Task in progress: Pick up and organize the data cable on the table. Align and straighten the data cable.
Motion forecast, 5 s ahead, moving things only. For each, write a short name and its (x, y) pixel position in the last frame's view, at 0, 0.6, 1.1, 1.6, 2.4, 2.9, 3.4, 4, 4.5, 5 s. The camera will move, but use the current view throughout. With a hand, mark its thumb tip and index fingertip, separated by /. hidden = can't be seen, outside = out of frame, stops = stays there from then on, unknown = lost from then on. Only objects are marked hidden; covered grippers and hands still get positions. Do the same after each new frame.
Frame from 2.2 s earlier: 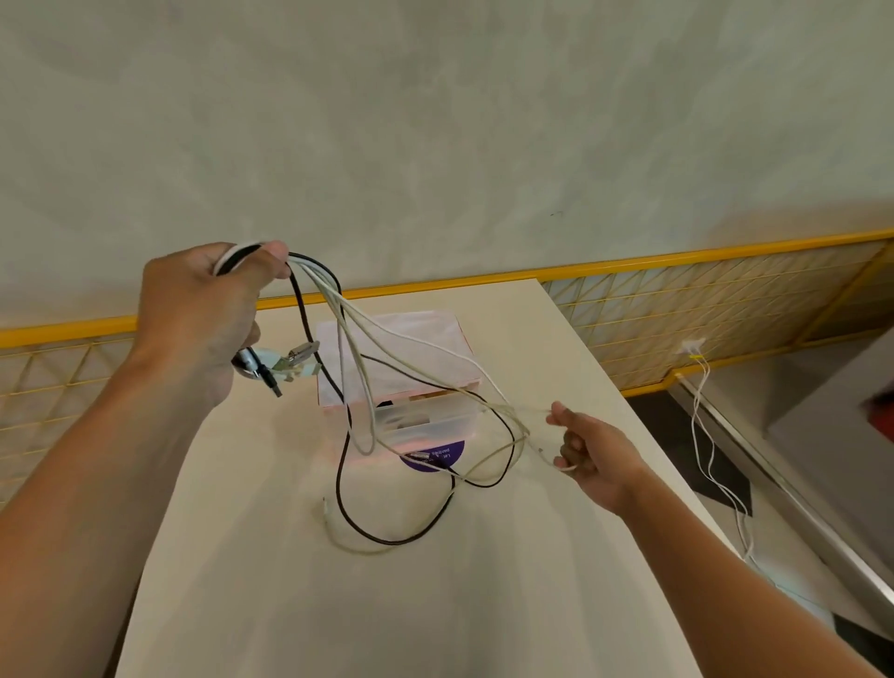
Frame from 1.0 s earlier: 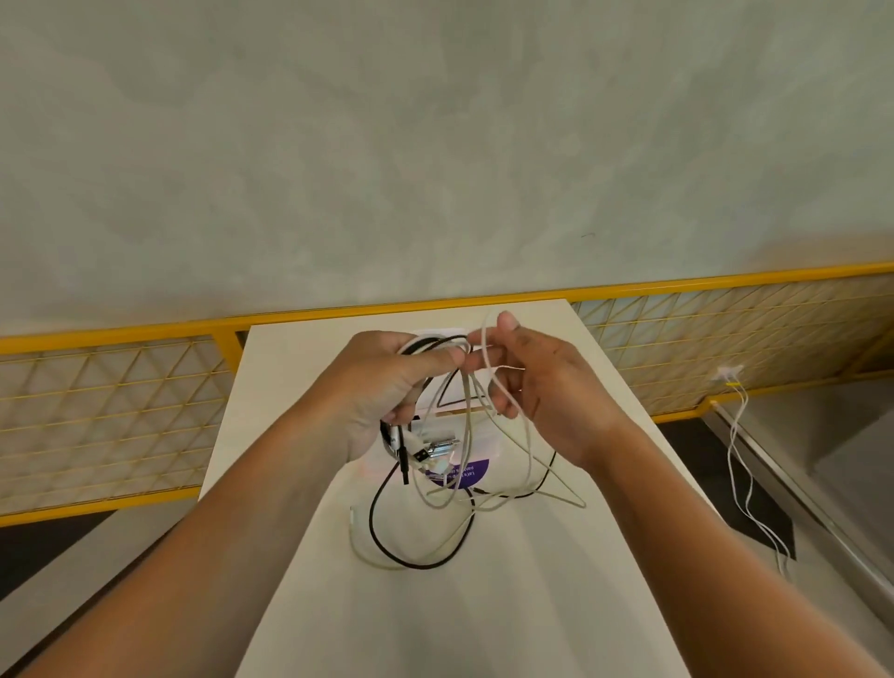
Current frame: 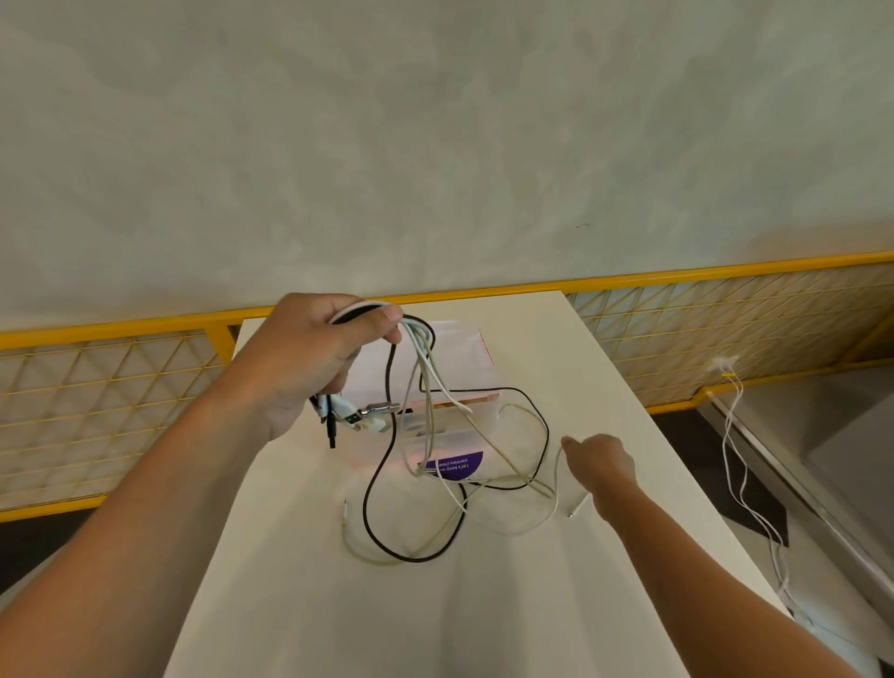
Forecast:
bundle of black and white data cables: (423, 356) (429, 353) (432, 352) (426, 347) (445, 382) (426, 435) (436, 453) (440, 432) (464, 418) (468, 421)
left hand: (396, 305)/(398, 338) (377, 301)/(376, 333) (342, 286)/(346, 316) (311, 255)/(318, 280) (342, 310)/(349, 340) (358, 347)/(363, 377) (408, 360)/(406, 401) (397, 375)/(382, 378) (372, 401)/(376, 395) (358, 357)/(375, 364)
right hand: (569, 443)/(580, 453) (407, 400)/(418, 410) (501, 414)/(524, 439) (545, 438)/(563, 464) (605, 306)/(582, 282) (556, 468)/(567, 448) (516, 473)/(509, 422) (386, 373)/(385, 382) (422, 339)/(428, 348) (430, 316)/(408, 323)

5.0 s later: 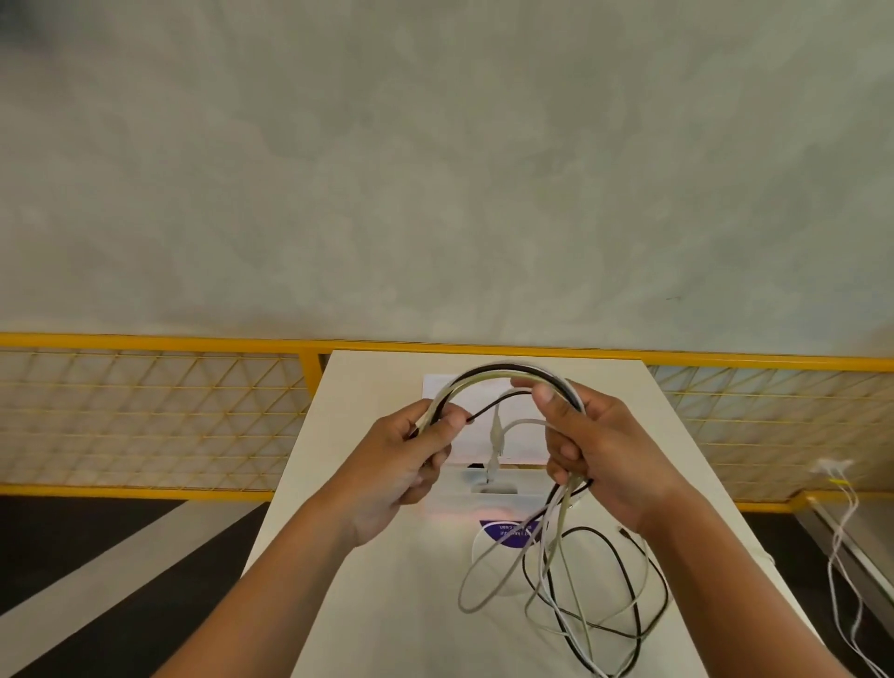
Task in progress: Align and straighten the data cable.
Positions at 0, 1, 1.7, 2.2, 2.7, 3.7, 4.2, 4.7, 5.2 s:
bundle of black and white data cables: (562, 496) (573, 491) (585, 491) (592, 492) (586, 495) (569, 504) (567, 506) (550, 507) (549, 506)
left hand: (460, 413)/(472, 422) (505, 426)/(522, 441) (493, 416)/(513, 442) (482, 393)/(514, 412) (497, 389)/(516, 425) (499, 389)/(482, 416) (485, 395)/(492, 409) (462, 377)/(479, 390) (488, 394)/(492, 397)
right hand: (539, 388)/(510, 388) (554, 399)/(540, 399) (529, 418)/(519, 418) (539, 424)/(530, 422) (532, 393)/(523, 406) (522, 407)/(512, 438) (535, 401)/(520, 393) (533, 407)/(511, 398) (525, 412)/(514, 413)

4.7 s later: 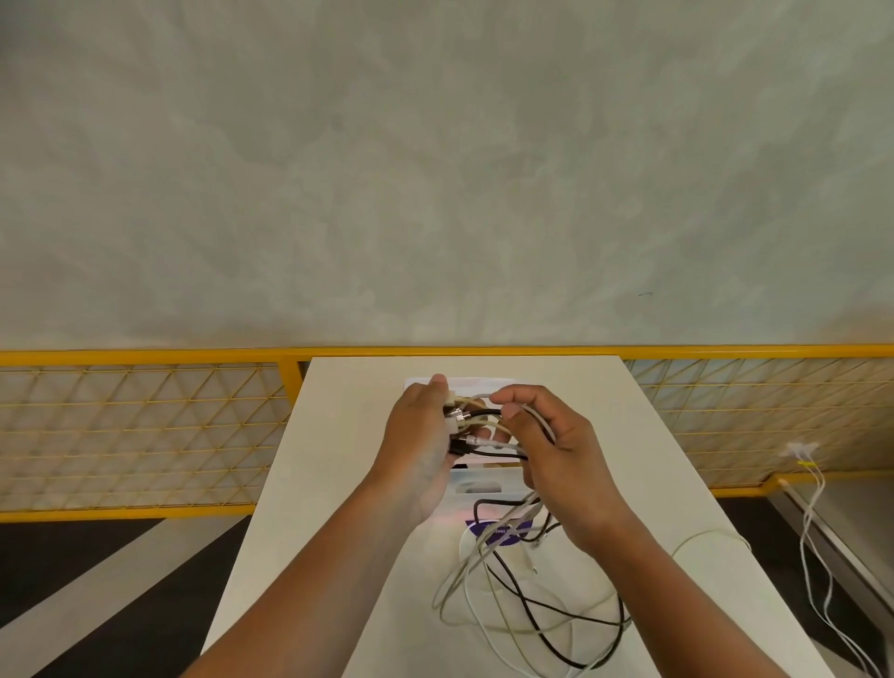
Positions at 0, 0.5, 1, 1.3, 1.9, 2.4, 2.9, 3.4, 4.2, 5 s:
bundle of black and white data cables: (531, 503) (530, 503) (535, 500) (535, 500) (545, 492) (558, 496) (561, 490) (563, 484) (575, 489) (568, 485)
left hand: (440, 379)/(458, 392) (467, 395)/(471, 397) (499, 433)/(481, 396) (481, 442)/(472, 400) (475, 461)/(471, 428) (462, 439)/(456, 380) (537, 431)/(531, 433) (508, 409)/(513, 426) (524, 391)/(518, 428) (500, 382)/(521, 446)
right hand: (511, 406)/(489, 398) (503, 411)/(493, 413) (503, 417)/(499, 408) (500, 417)/(495, 407) (512, 407)/(504, 398) (516, 418)/(510, 415) (515, 428)/(510, 418) (518, 432)/(509, 398) (519, 463)/(507, 404) (513, 444)/(511, 411)

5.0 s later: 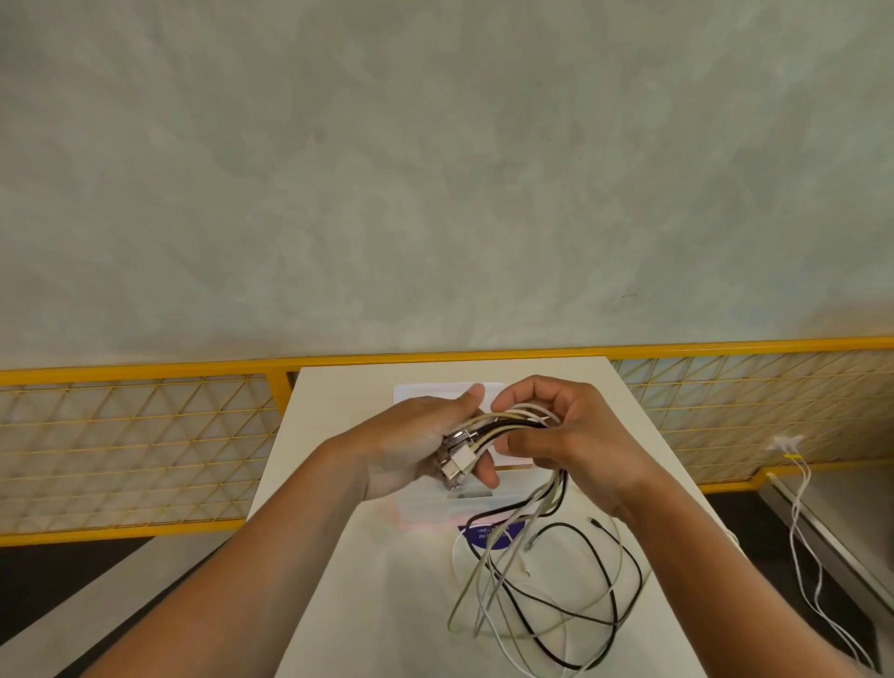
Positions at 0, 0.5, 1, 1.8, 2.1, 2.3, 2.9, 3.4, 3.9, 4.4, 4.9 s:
bundle of black and white data cables: (552, 486) (550, 492) (550, 478) (543, 474) (547, 473) (551, 476) (553, 481) (548, 486) (544, 487) (533, 491) (533, 493)
left hand: (483, 387)/(506, 449) (529, 393)/(543, 463) (532, 421)/(513, 440) (517, 376)/(494, 422) (505, 364)/(489, 412) (510, 362)/(488, 416) (497, 340)/(504, 408) (460, 346)/(484, 402) (476, 365)/(486, 409) (528, 363)/(501, 446) (500, 370)/(483, 430)
right hand: (497, 448)/(495, 415) (498, 459)/(491, 433) (507, 425)/(501, 408) (500, 412)/(506, 394) (499, 412)/(507, 395) (494, 423)/(502, 398) (521, 385)/(504, 393) (511, 393)/(492, 387) (512, 403)/(489, 409) (497, 407)/(487, 444) (498, 412)/(501, 418)

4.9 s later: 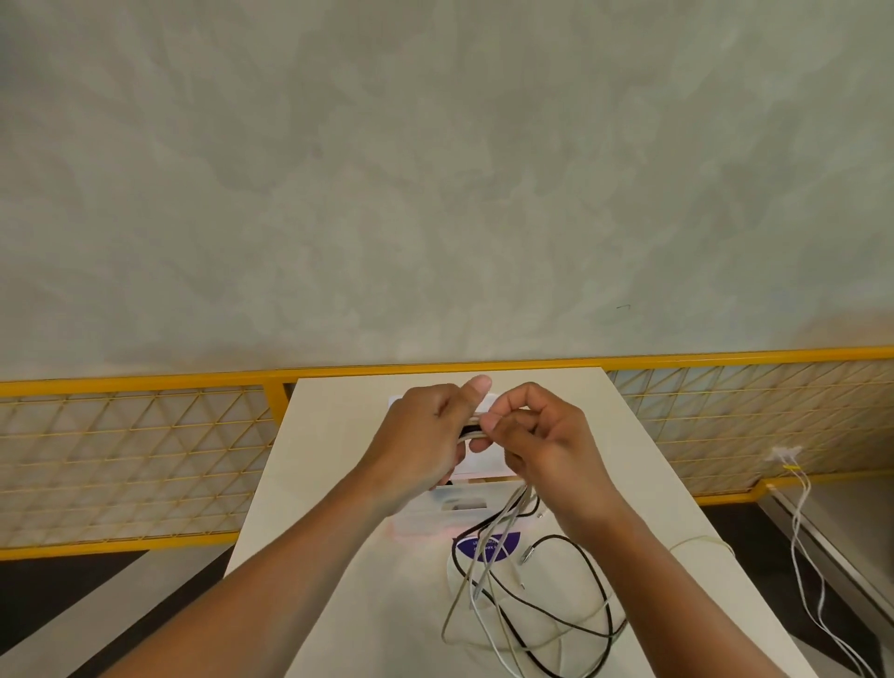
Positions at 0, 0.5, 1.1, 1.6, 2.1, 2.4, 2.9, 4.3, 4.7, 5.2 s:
bundle of black and white data cables: (520, 499) (522, 488) (477, 498) (470, 506) (480, 521) (474, 518) (451, 510) (443, 481) (436, 481) (433, 481)
left hand: (487, 377)/(471, 436) (496, 417)/(488, 447) (440, 414)/(396, 446) (430, 417)/(400, 459) (439, 431)/(418, 476) (420, 424)/(410, 467) (394, 419)/(401, 459) (399, 404)/(410, 437) (391, 403)/(403, 435) (374, 385)/(386, 418)
right hand: (486, 419)/(489, 425) (504, 419)/(521, 427) (535, 407)/(581, 426) (558, 424)/(596, 441) (590, 445)/(618, 467) (614, 445)/(643, 476) (564, 452)/(566, 421) (494, 349)/(493, 357) (532, 335)/(533, 340) (623, 440)/(614, 429)

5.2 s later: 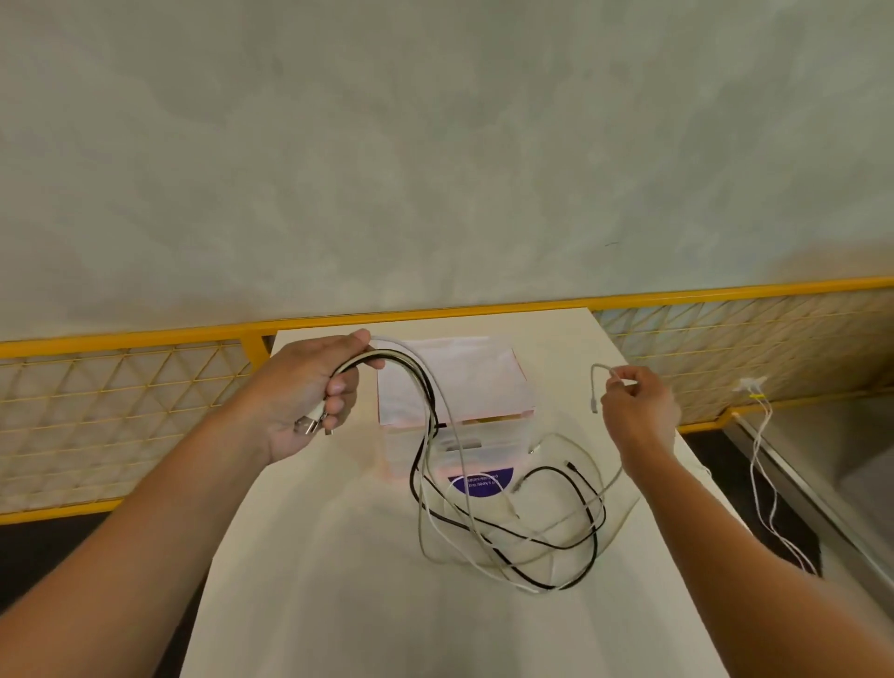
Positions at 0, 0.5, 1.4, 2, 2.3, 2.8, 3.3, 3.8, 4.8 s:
bundle of black and white data cables: (433, 426) (436, 425) (444, 433) (435, 437) (443, 435) (471, 449) (488, 448) (493, 427) (484, 417)
left hand: (369, 331)/(383, 364) (381, 322)/(393, 358) (405, 340)/(413, 386) (395, 347)/(398, 397) (392, 342)/(395, 390) (432, 360)/(439, 410) (455, 364)/(467, 415) (452, 349)/(451, 399) (433, 346)/(416, 379)
right hand: (620, 379)/(611, 368) (625, 467)/(631, 435) (417, 353)/(409, 361) (476, 360)/(506, 378) (520, 377)/(525, 380) (550, 400)/(562, 405) (537, 392)/(542, 400) (477, 370)/(462, 386) (437, 333)/(437, 342)

